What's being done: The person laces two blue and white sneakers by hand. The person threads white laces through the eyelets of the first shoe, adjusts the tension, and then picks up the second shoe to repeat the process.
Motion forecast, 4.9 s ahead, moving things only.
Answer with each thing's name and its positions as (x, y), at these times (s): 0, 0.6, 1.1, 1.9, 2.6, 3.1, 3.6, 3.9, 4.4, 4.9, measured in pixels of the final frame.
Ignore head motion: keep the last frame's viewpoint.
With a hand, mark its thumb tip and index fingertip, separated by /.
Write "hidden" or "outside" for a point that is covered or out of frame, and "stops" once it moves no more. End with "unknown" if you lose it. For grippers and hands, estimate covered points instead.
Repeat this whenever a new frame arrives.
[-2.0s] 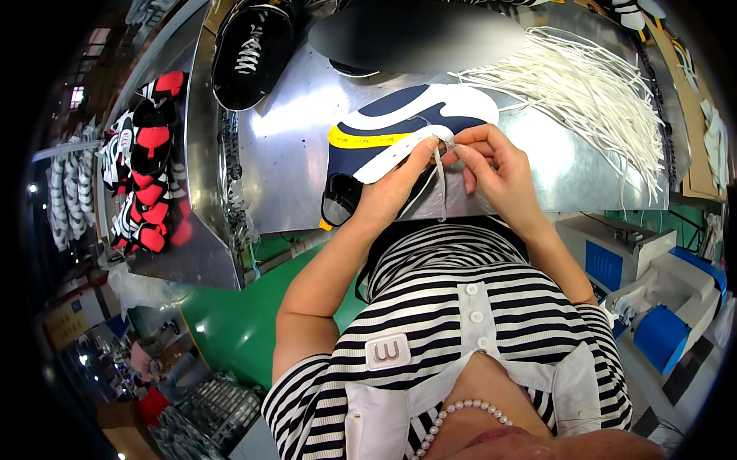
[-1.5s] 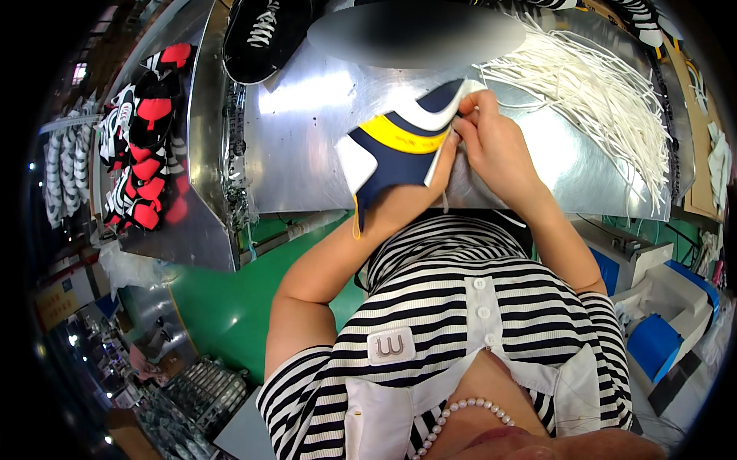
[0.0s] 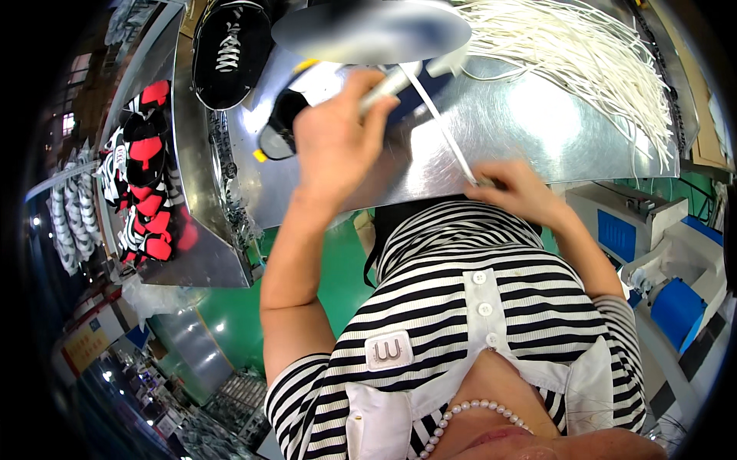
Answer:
navy, white and yellow sneaker upper: (368, 86) (414, 125) (412, 120) (419, 117) (425, 123) (405, 130) (412, 134) (415, 136) (448, 121) (462, 109)
white shoelace: (435, 118) (466, 137) (464, 124) (453, 94) (467, 162) (456, 165) (453, 167) (450, 166) (316, 115) (481, 119)
small lacing awl: (484, 182) (482, 107) (475, 81) (476, 133) (541, 94) (509, 114) (506, 118) (506, 120) (548, 113) (554, 106)
left hand: (393, 101)/(380, 87) (434, 132)/(432, 119) (446, 129)/(431, 126) (452, 122)/(436, 121) (438, 159)/(451, 147) (430, 144)/(427, 145) (426, 141)/(426, 140) (420, 143)/(421, 142) (196, 131)/(195, 127) (470, 84)/(471, 79)
right hand: (470, 194)/(476, 187) (454, 108)/(455, 104) (446, 82)/(449, 77) (469, 135)/(478, 131) (521, 102)/(520, 89) (472, 126)/(495, 99) (472, 128)/(486, 108) (475, 129)/(485, 111) (527, 120)/(529, 106) (532, 99)/(520, 89)

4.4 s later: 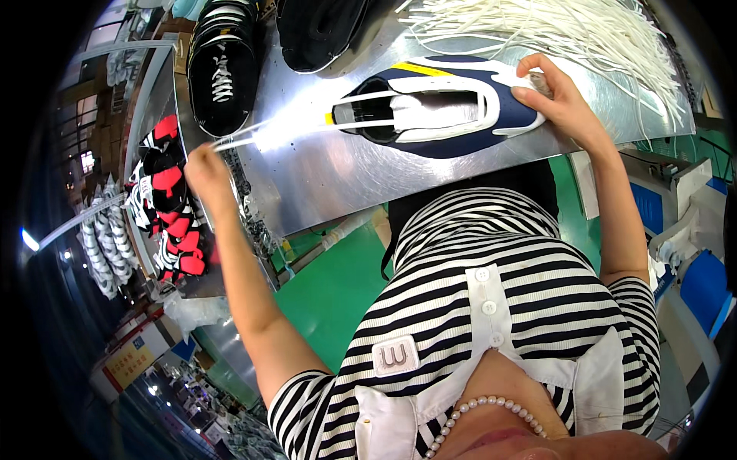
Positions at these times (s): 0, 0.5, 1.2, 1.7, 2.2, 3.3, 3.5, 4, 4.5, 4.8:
navy, white and yellow sneaker upper: (435, 108) (440, 94) (429, 105) (429, 104) (423, 112) (427, 120) (415, 122) (423, 116) (425, 124) (425, 125)
white shoelace: (317, 121) (451, 101) (468, 123) (464, 130) (462, 146) (459, 108) (453, 112) (454, 110) (451, 124) (445, 149)
small lacing awl: (538, 83) (537, 73) (486, 87) (498, 106) hidden hidden (477, 66) (468, 139) (490, 130) (451, 128)
left hand: (207, 151)/(206, 148) (435, 68)/(433, 63) (452, 79)/(449, 104) (446, 103)/(440, 97) (445, 115)/(445, 115) (363, 133)/(365, 122) (432, 148)/(425, 144) (437, 138)/(421, 127) (443, 152)/(427, 134) (447, 161)/(434, 152)
right hand: (517, 94)/(518, 79) (510, 70)/(499, 62) (460, 96)/(469, 75) (480, 104)/(482, 104) (450, 105)/(458, 87) (455, 61)/(455, 48) (463, 77)/(460, 62) (467, 140)/(470, 126) (473, 129)/(475, 114) (447, 139)/(439, 128)

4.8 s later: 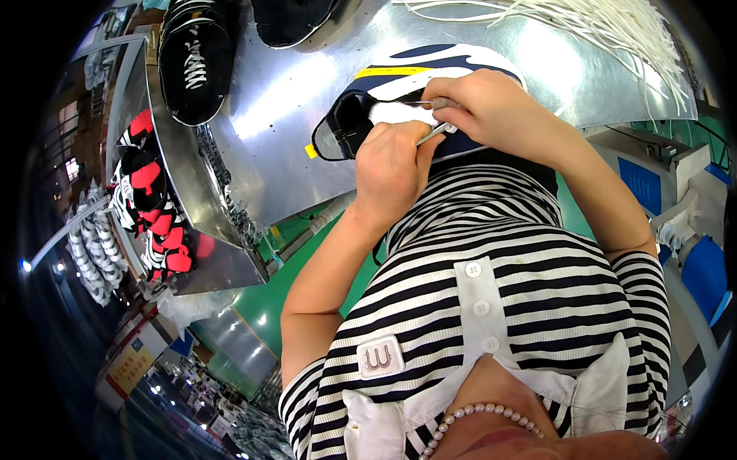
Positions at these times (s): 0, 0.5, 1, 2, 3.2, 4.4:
navy, white and yellow sneaker upper: (415, 101) (408, 115) (399, 123) (407, 113) (376, 52) (396, 80)
white shoelace: (438, 127) (435, 116) (434, 117) (424, 120) (399, 51) (436, 65)
small lacing awl: (443, 103) (441, 70) (463, 92) hidden (483, 195) (470, 48)
left hand: (440, 140)/(426, 131) (442, 134)/(375, 76) (413, 108)/(391, 94) (408, 119)/(397, 83) (398, 76)/(385, 67) (436, 97)/(416, 83)
right hand: (439, 116)/(430, 104) (415, 83)/(407, 71) (441, 90)/(445, 82) (406, 109)/(416, 81) (483, 198)/(475, 193) (449, 51)/(451, 34)

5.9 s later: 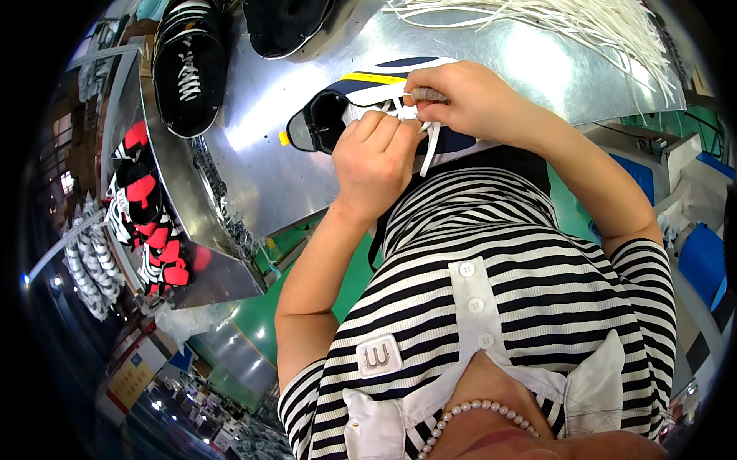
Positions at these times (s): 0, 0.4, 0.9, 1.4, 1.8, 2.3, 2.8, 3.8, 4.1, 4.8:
navy, white and yellow sneaker upper: (391, 109) (395, 110) (378, 121) (385, 117) (383, 118) (388, 103) (384, 105) (370, 113) (371, 115) (377, 101)
white shoelace: (426, 132) (430, 107) (416, 118) (417, 115) (416, 118) (411, 98) (406, 92) (399, 101) (389, 99) (390, 90)
small lacing awl: (428, 94) (429, 84) (430, 72) (450, 98) (446, 85) (442, 71) (425, 100) (446, 114) (436, 106) (435, 72)
left hand: (417, 133)/(416, 125) (427, 142)/(421, 129) (409, 105)/(372, 82) (405, 108)/(375, 84) (392, 111)/(366, 82) (400, 99)/(347, 63) (400, 99)/(375, 67) (391, 135)/(378, 116) (407, 136)/(382, 118) (413, 135)/(401, 115)
right hand: (424, 114)/(415, 99) outside (410, 89)/(406, 83) (438, 100)/(442, 96) (435, 89)/(435, 76) (431, 75)/(425, 65) (418, 103)/(406, 91) (418, 123)/(421, 122) (410, 110)/(411, 107) (411, 122)/(423, 121)

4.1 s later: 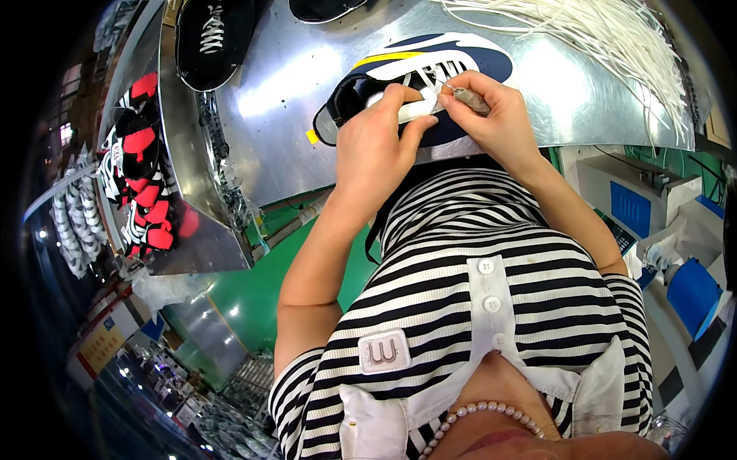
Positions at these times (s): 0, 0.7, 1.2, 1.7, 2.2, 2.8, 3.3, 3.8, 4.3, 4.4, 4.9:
navy, white and yellow sneaker upper: (415, 90) (421, 80) (423, 95) (408, 103) (197, 81) (216, 15) stops
navy, white and yellow sneaker upper: (326, 8) (326, 8) (326, 8) (326, 8) (326, 8) outside (379, 42) (372, 35) (365, 28) (379, 21) (376, 35)
white shoelace: (435, 78) (436, 72) (453, 91) (441, 99) (196, 79) (216, 18) stops
white shoelace: hidden hidden hidden hidden hidden hidden (518, 22) (482, 53) (442, 53) (454, 69) (450, 108)
small lacing awl: (469, 99) (472, 67) (474, 46) (472, 71) (477, 27) (465, 20) (563, 29) (472, 74) (464, 46) (476, 44) (473, 82)
left hand: (435, 123)/(412, 100) (440, 123)/(432, 101) (429, 143)/(417, 126) (387, 166)/(367, 144) (247, 27)/(225, 36) (316, 24)/(297, 28) (467, 125)/(463, 80) (386, 68)/(371, 53) (401, 35)/(425, 47) (410, 35)/(435, 45) (412, 48)/(434, 60)
right hand: (443, 98)/(443, 95) (440, 110)/(450, 112) (470, 53)/(471, 43) (454, 72)/(455, 59) (461, 32)/(471, 21) (444, 26)/(439, 23) (550, 33)/(544, 34) (458, 81)/(454, 74) (443, 43)/(438, 50) (451, 43)/(446, 47) (446, 85)/(443, 83)

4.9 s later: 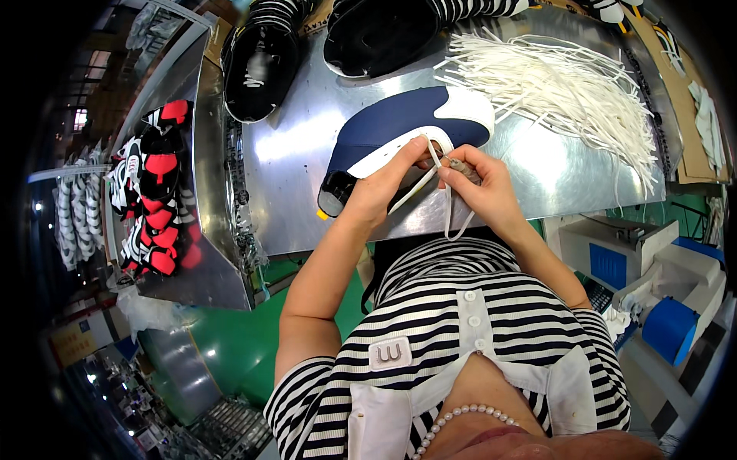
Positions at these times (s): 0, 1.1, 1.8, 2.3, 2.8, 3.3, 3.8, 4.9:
navy, white and yellow sneaker upper: (403, 147) (394, 173) (383, 160) (433, 87) (427, 159) (445, 154) (448, 151) (444, 172)
white shoelace: (443, 190) (441, 220) (438, 199) (410, 169) (454, 169) (452, 142) stops
small lacing awl: (463, 169) hidden (472, 166) (501, 255) (474, 140) (482, 183) (479, 182) (470, 178)
left hand: (419, 139)/(435, 149) (419, 174)/(422, 165) (415, 186)/(405, 176) (351, 119)/(345, 108) (436, 175)/(429, 164) (448, 158)/(425, 169) (445, 160)/(426, 165) (446, 167)/(440, 163)
right hand: (442, 171)/(440, 169) (441, 159)/(443, 149) (446, 165)/(449, 160) (487, 262)/(495, 259) (450, 143)/(447, 137) (466, 176)/(470, 177) (465, 177)/(470, 181) (464, 182)/(471, 173)

